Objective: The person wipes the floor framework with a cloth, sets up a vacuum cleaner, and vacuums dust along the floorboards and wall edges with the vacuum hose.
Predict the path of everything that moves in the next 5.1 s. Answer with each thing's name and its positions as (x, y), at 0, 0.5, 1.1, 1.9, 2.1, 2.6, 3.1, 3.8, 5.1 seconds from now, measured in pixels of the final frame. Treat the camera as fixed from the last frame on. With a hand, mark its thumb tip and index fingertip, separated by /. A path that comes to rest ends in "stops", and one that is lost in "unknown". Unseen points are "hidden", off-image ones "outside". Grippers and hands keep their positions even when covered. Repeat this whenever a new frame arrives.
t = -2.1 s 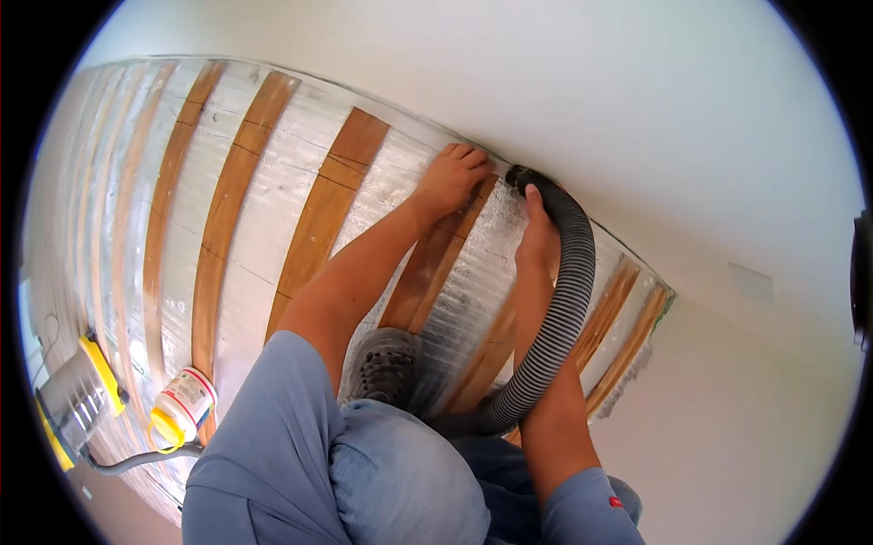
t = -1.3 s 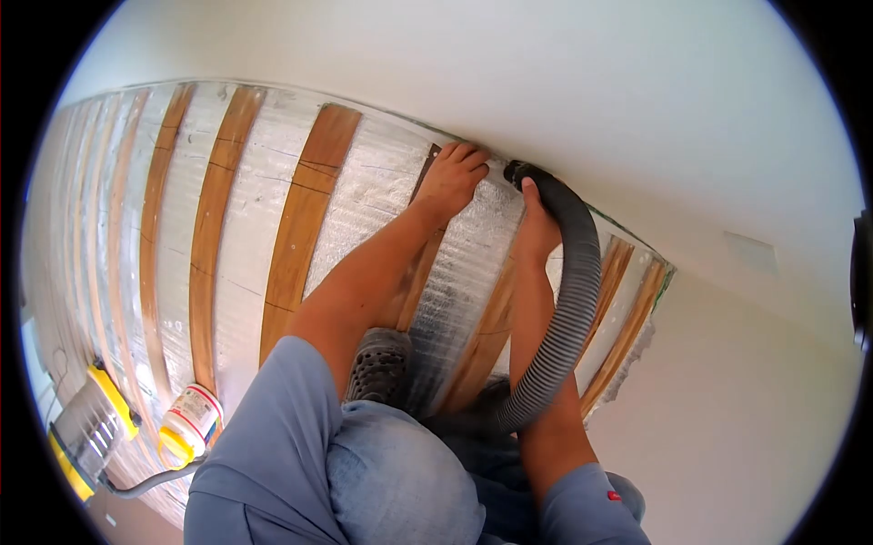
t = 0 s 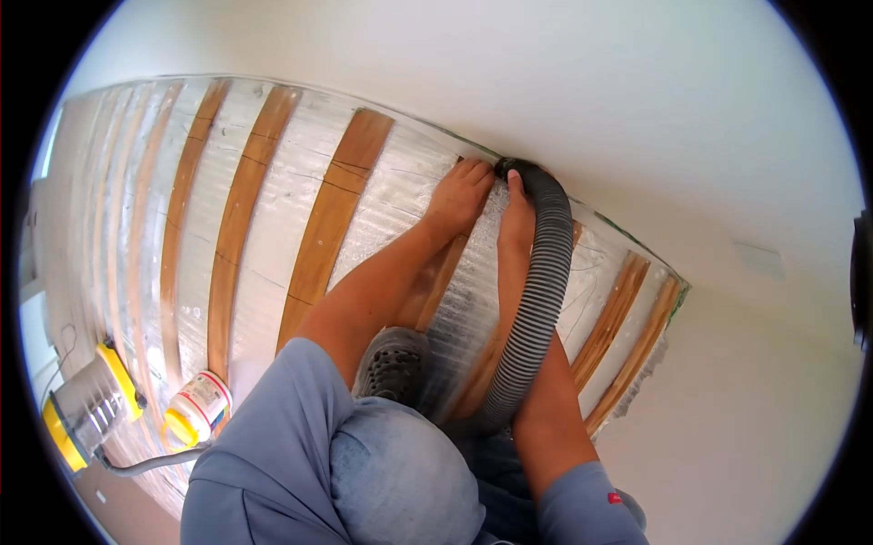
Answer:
gray ribbed vacuum hose: (546, 286) (534, 291) (520, 257) (386, 222) (417, 225) (433, 236) (459, 243) (502, 243) (305, 181)
left hand: (486, 186)/(491, 176) (388, 135)/(399, 118) (377, 141)/(383, 133) (365, 153)/(370, 138) (366, 153)/(374, 135) (366, 154)/(376, 134) (365, 151)/(373, 136) (353, 141)/(361, 122) (261, 102)/(257, 91)
right hand: (514, 171)/(529, 164) (504, 175)/(530, 162) (445, 163)/(476, 140) (362, 105)/(360, 106) (383, 130)/(396, 112) (397, 135)/(424, 117) (435, 144)/(455, 135) (460, 152)/(486, 142) (265, 101)/(271, 79)

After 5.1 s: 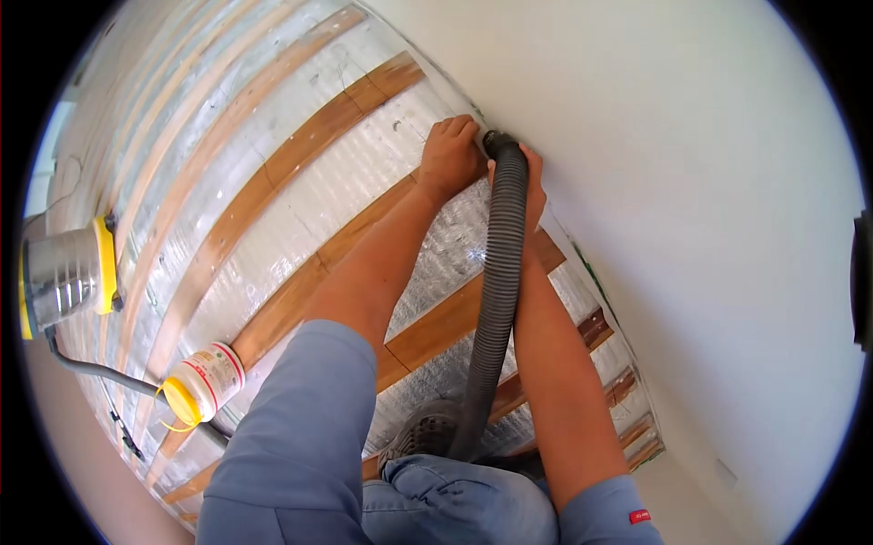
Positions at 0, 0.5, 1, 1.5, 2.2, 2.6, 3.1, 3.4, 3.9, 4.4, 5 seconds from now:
gray ribbed vacuum hose: (499, 286) (489, 264) (526, 300) (567, 342) (553, 346) (553, 353) (557, 349) (534, 328) (557, 342) (570, 358) (551, 342)
left hand: (474, 143)/(479, 129) (473, 139)/(477, 131) (471, 137)/(472, 133) (469, 136)/(472, 131) (478, 143)/(490, 132) (501, 180)/(520, 173) (519, 216)/(527, 212) stops
right hand: (498, 164)/(518, 145) (488, 140)/(499, 124) (522, 183)/(549, 174) (567, 247)/(590, 243) (567, 247)/(594, 247) (559, 244)/(586, 244) (562, 243)/(588, 239) (545, 219)/(565, 209) (562, 244)/(586, 244) (575, 264)/(601, 264) (562, 239)/(586, 234)

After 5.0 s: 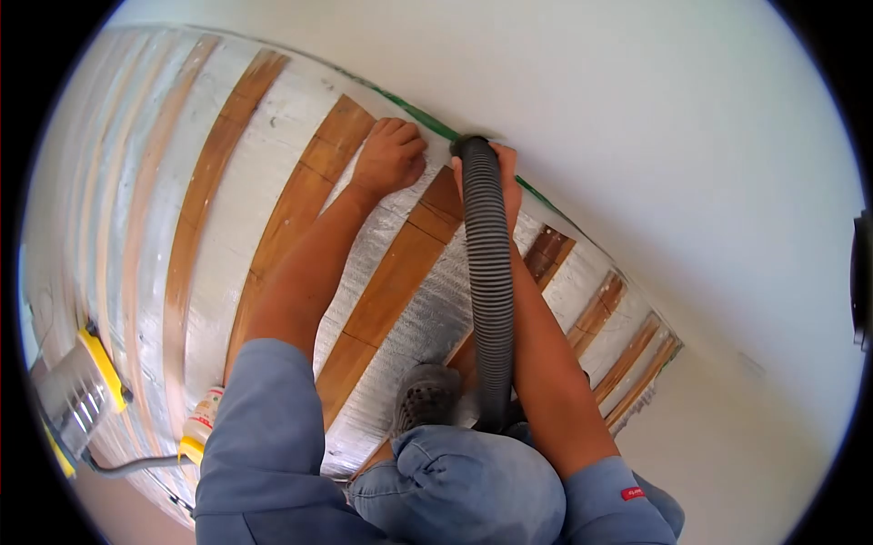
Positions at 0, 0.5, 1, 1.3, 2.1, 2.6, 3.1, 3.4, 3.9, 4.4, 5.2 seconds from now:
gray ribbed vacuum hose: (490, 275) (534, 296) (587, 363) (616, 399) (587, 379) (599, 376) (600, 373) (570, 358) (601, 386) (579, 391) (602, 376)
left hand: (418, 156)/(422, 151) (418, 151)/(423, 147) (420, 149)/(428, 143) (421, 147)/(429, 142) (506, 248)/(528, 244) (617, 302)/(614, 283) (606, 290)/(610, 265) (597, 271)/(595, 261) (603, 280)/(614, 268) (617, 288)/(623, 279) (611, 302)/(616, 296)
right hand: (460, 160)/(488, 145) (512, 197)/(543, 187) (603, 266)/(615, 263) (623, 308)/(631, 302) (640, 311)/(651, 303) (647, 310)/(652, 304) (645, 309)/(659, 302) (620, 301)/(638, 286) (645, 323)/(647, 322) (627, 322)/(632, 323) (646, 316)/(656, 311)

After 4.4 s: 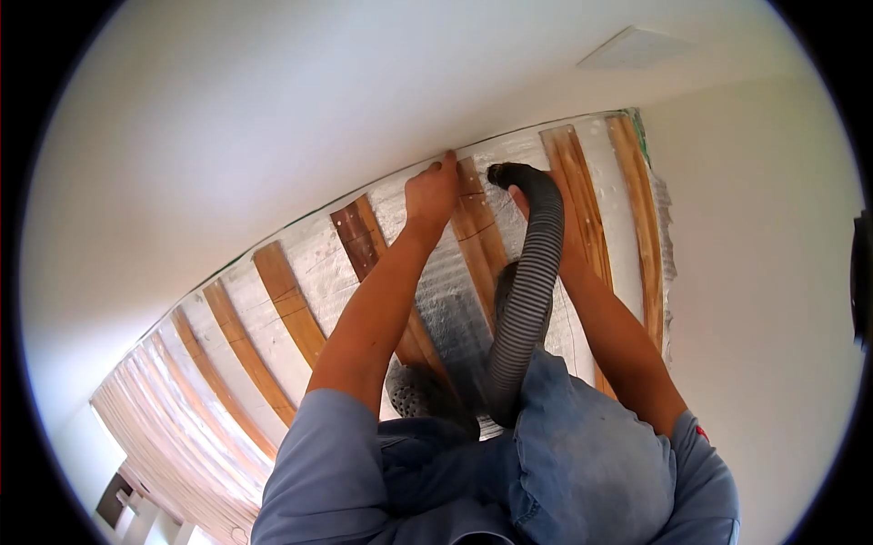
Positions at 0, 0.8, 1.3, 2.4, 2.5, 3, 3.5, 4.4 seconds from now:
gray ribbed vacuum hose: (533, 286) (500, 271) (477, 271) (466, 274) (467, 273) (489, 263) (550, 255) (549, 240)
left hand: (450, 171)/(449, 157) (463, 186)/(458, 178) (462, 204)/(455, 195) (456, 208)/(453, 203) (457, 206)/(452, 201) (458, 201)/(457, 178) (464, 195)/(466, 178) (547, 161)/(558, 144)
right hand: (509, 177)/(521, 169) (481, 168)/(491, 147) (455, 180)/(460, 157) (456, 162)/(468, 142) (457, 162)/(469, 142) (490, 154)/(506, 137) (556, 141)/(579, 129) (571, 144)/(580, 122)

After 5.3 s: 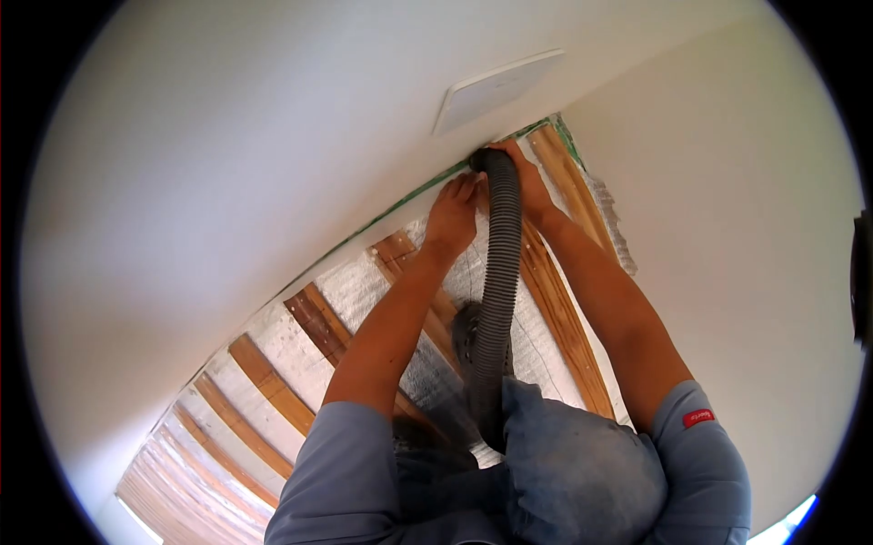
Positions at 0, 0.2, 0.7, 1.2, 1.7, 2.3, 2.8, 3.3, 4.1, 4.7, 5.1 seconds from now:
gray ribbed vacuum hose: (499, 279) (533, 277) (537, 285) (537, 318) (376, 347) (327, 370) (281, 392) (215, 420) (202, 448) (191, 444) (184, 461)
left hand: (468, 205)/(478, 182) (467, 207)/(478, 186) (483, 208)/(494, 172) (388, 243)/(392, 213) (267, 389)/(265, 374) (283, 496)/(277, 486) (223, 449)/(218, 437) (172, 418)/(165, 415) (166, 424)/(160, 421) (172, 426)/(166, 425) (175, 431)/(171, 429)
right hand: (486, 175)/(492, 150) (519, 160)/(532, 142) (531, 143)/(546, 127) (456, 215)/(448, 202) (283, 325)/(269, 303) (244, 372)/(234, 358) (261, 399)/(239, 395) (192, 416)/(179, 405) (174, 437)/(162, 432) (177, 436)/(164, 431) (169, 457)/(160, 452)

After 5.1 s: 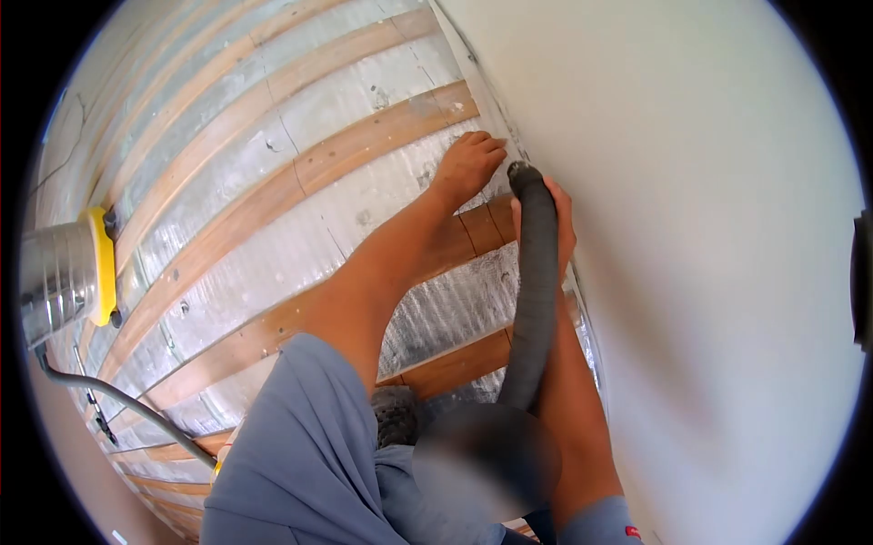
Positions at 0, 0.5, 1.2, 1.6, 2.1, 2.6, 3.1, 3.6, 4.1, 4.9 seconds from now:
gray ribbed vacuum hose: (536, 289) (496, 247) (538, 309) (534, 309) (519, 290) (520, 314) (546, 354) (548, 346) (504, 310) (535, 369)
left hand: (494, 163)/(502, 158) (488, 155)/(493, 146) (496, 158)/(504, 152) (502, 171)/(519, 167) (506, 174)/(517, 169) (505, 174)/(515, 171) (524, 189)/(538, 182) (534, 225)/(540, 219) (532, 223)/(536, 214) (538, 237)/(552, 235)
right hand: (523, 200)/(541, 179) (524, 128)/(507, 124) (544, 217)/(572, 210) (541, 213)/(568, 203) (539, 190)/(549, 174) (549, 216)/(561, 201) (560, 261)/(591, 254) (558, 242)/(588, 236) (545, 218)/(561, 204) (566, 271)/(593, 276)

